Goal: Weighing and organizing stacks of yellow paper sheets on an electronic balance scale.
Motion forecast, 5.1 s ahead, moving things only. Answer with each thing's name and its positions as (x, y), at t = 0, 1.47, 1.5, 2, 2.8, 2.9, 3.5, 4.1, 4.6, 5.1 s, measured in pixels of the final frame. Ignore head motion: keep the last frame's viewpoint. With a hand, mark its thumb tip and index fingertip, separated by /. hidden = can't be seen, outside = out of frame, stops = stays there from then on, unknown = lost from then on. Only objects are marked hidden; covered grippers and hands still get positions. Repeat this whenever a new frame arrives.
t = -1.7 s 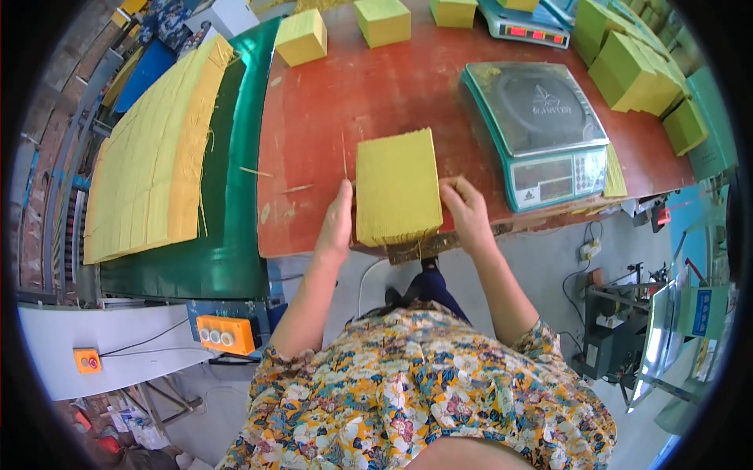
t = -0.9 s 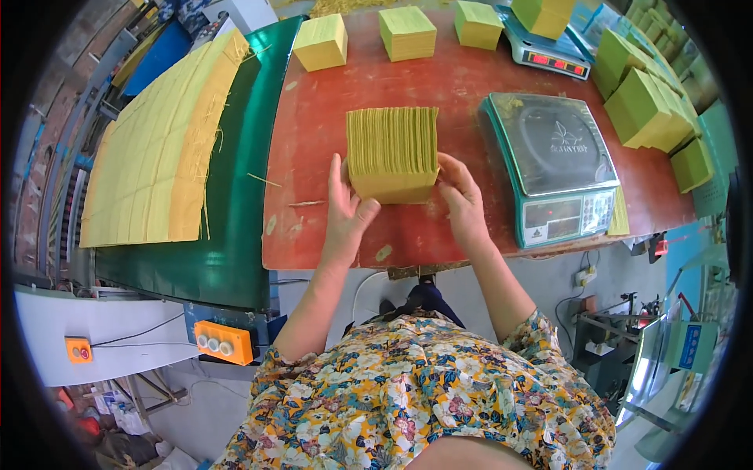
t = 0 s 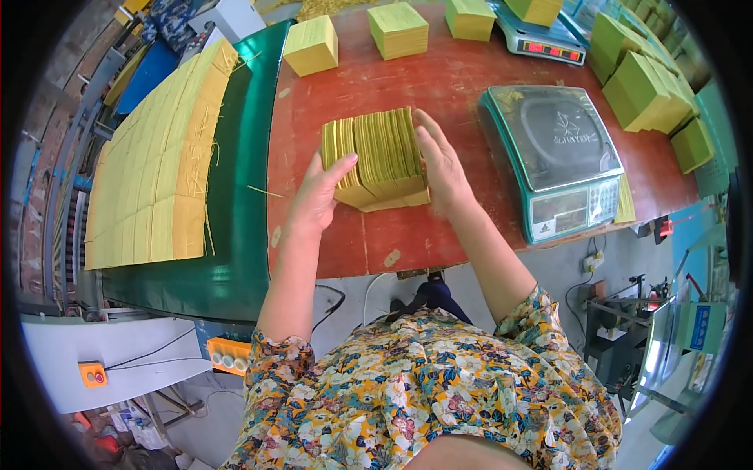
thick yellow paper stack: (376, 159) (383, 169) (383, 168) (381, 163) (403, 194) (405, 197) (458, 164) (557, 109) (570, 111) (570, 114)
left hand: (353, 157)/(347, 142) (346, 180)/(358, 167) (343, 182)/(356, 170) (334, 154)/(362, 157) (362, 189)/(393, 190) (363, 191)/(394, 191) (420, 158)/(453, 149) (509, 109)/(534, 117) (569, 109)/(568, 91) (437, 99)/(433, 81)
right hand: (415, 135)/(419, 116) (432, 165)/(423, 151) (431, 166)/(422, 152) (431, 154)/(428, 146) (428, 163)/(424, 159) (423, 162)/(423, 160) (500, 195)/(501, 153) (591, 109)/(583, 92) (586, 122)/(581, 97) (605, 120)/(598, 93)

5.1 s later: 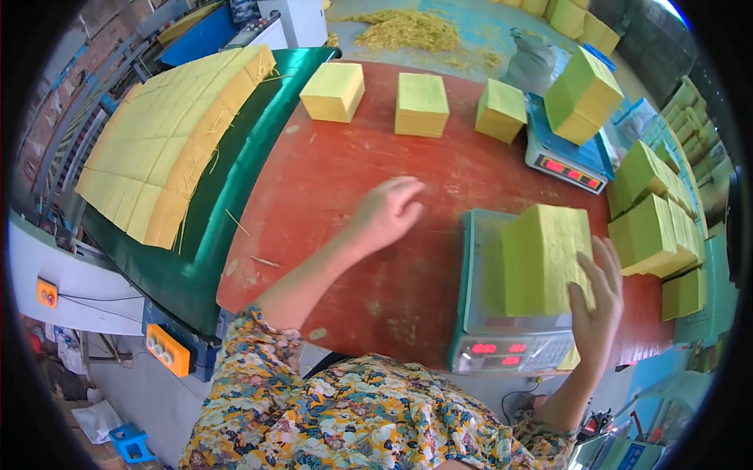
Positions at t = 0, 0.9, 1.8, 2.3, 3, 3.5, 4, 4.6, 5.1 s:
thick yellow paper stack: (333, 92) (335, 91) (353, 104) (305, 237) (296, 277) (313, 337) (313, 355) (319, 285) (352, 283)
left hand: (415, 205)/(420, 184) (340, 84)/(338, 83) (358, 77)/(359, 80) (302, 252)/(347, 220) (268, 262)/(276, 259) (281, 327)/(297, 323) (279, 332)/(295, 313) (274, 275)/(292, 251) (325, 285)/(320, 245)
right hand: (580, 288)/(585, 258) (370, 285)/(367, 269) (362, 281)/(364, 266) (394, 270)/(404, 252) (328, 316)/(334, 285) (376, 377)/(368, 367) (367, 348)/(356, 331) (379, 313)/(384, 278) (401, 285)/(391, 258)

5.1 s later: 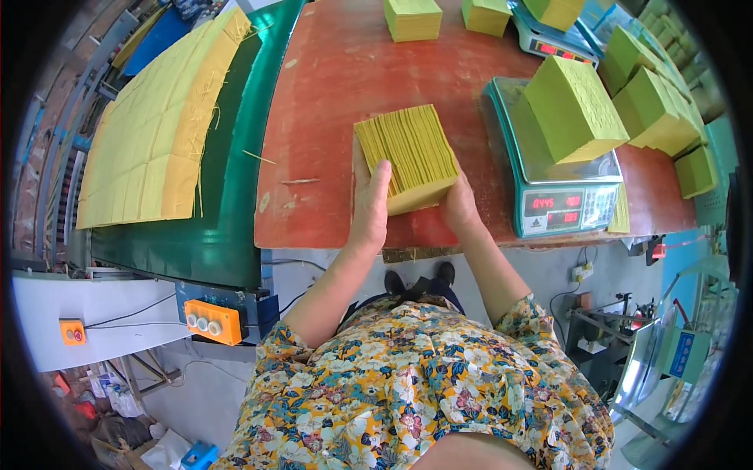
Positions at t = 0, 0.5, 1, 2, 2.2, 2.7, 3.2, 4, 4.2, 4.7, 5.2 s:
thick yellow paper stack: (407, 159) (382, 169) (407, 163) (421, 158) (417, 167) (399, 143) (409, 165) (646, 86) (628, 83) (598, 79) (592, 79)
left hand: (383, 164)/(360, 138) (342, 171)/(355, 152) (373, 171)/(373, 147) (396, 123)/(378, 90) (354, 106)/(368, 108) (325, 112)/(353, 116) (350, 135)/(369, 140) (599, 10)/(564, 15) (591, 23)/(562, 33) (537, 13)/(528, 37) (532, 15)/(521, 34)
right hand: (450, 155)/(430, 140) (431, 165)/(420, 148) (454, 165)/(437, 152) (433, 155)/(412, 153) (428, 159)/(403, 159) (432, 142)/(406, 143) (435, 159)/(409, 161) (627, 64)/(606, 73) (604, 67)/(590, 79) (585, 72)/(567, 78) (576, 73)/(560, 80)

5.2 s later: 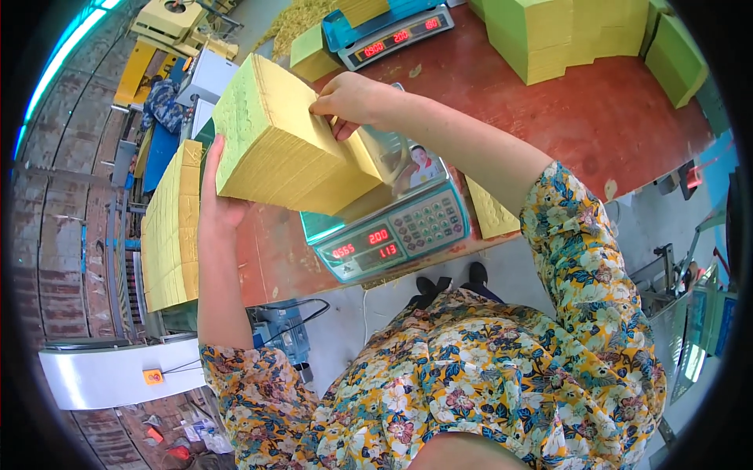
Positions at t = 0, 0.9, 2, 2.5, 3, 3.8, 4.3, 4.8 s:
thick yellow paper stack: (278, 135) (283, 118) (366, 67) (364, 59) stops
thin bunch of yellow paper sheets: (492, 211) (492, 211) (492, 211) (492, 211) (492, 211) (492, 211) (567, 154) (571, 178)
left hand: (218, 138)/(247, 132) (256, 95)/(275, 79) (354, 20)/(393, 25) (320, 128)/(334, 123) (359, 322)/(376, 324) (481, 332)/(488, 340) (416, 295)/(422, 296) (400, 281)/(410, 282)
right hand: (311, 109)/(317, 119) (378, 137)/(376, 101) (423, 138)/(416, 148) (432, 251)/(426, 253) (408, 330)/(405, 324) (490, 346)/(485, 340) (584, 172)/(596, 159) (599, 190)/(600, 192)

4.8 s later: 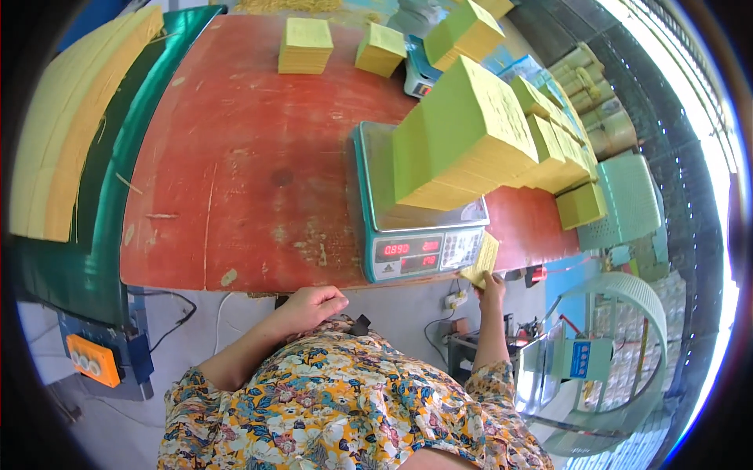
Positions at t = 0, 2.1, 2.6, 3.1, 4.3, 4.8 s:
thin bunch of yellow paper sheets: (481, 260) (529, 233) (568, 225) (501, 83) (494, 97) (494, 104)
left hand: (342, 303)/(343, 305) (484, 245)/(480, 246) (518, 244)/(513, 247) (495, 76)/(479, 86) (469, 89)/(458, 99) (470, 90)/(460, 90)
right hand: (486, 271)/(484, 272) (506, 246)/(506, 240) (535, 234)/(532, 224) (534, 112)/(517, 86) (519, 119)/(509, 92) (522, 123)/(509, 100)

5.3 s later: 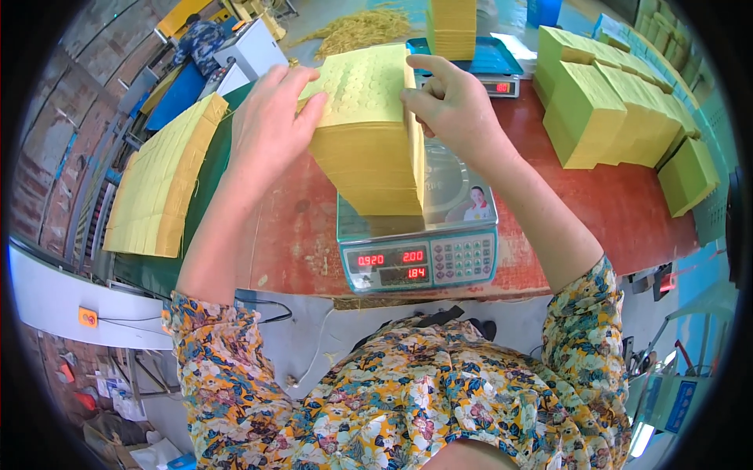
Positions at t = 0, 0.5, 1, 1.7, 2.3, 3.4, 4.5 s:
thin bunch of yellow paper sheets: (359, 86) (369, 87) (278, 87) hidden hidden hidden hidden
left hand: (314, 103)/(310, 80) (371, 138)/(390, 78) (279, 119)/(284, 89) (269, 106)/(264, 87) (260, 101)/(256, 94) (235, 104)/(245, 96) (199, 95)/(215, 89)
right hand: (409, 96)/(415, 68) (466, 121)/(462, 100) (446, 173)/(439, 165) (411, 213)/(406, 207) (406, 215)/(400, 210) (405, 219)/(400, 211) (405, 221)/(398, 216)

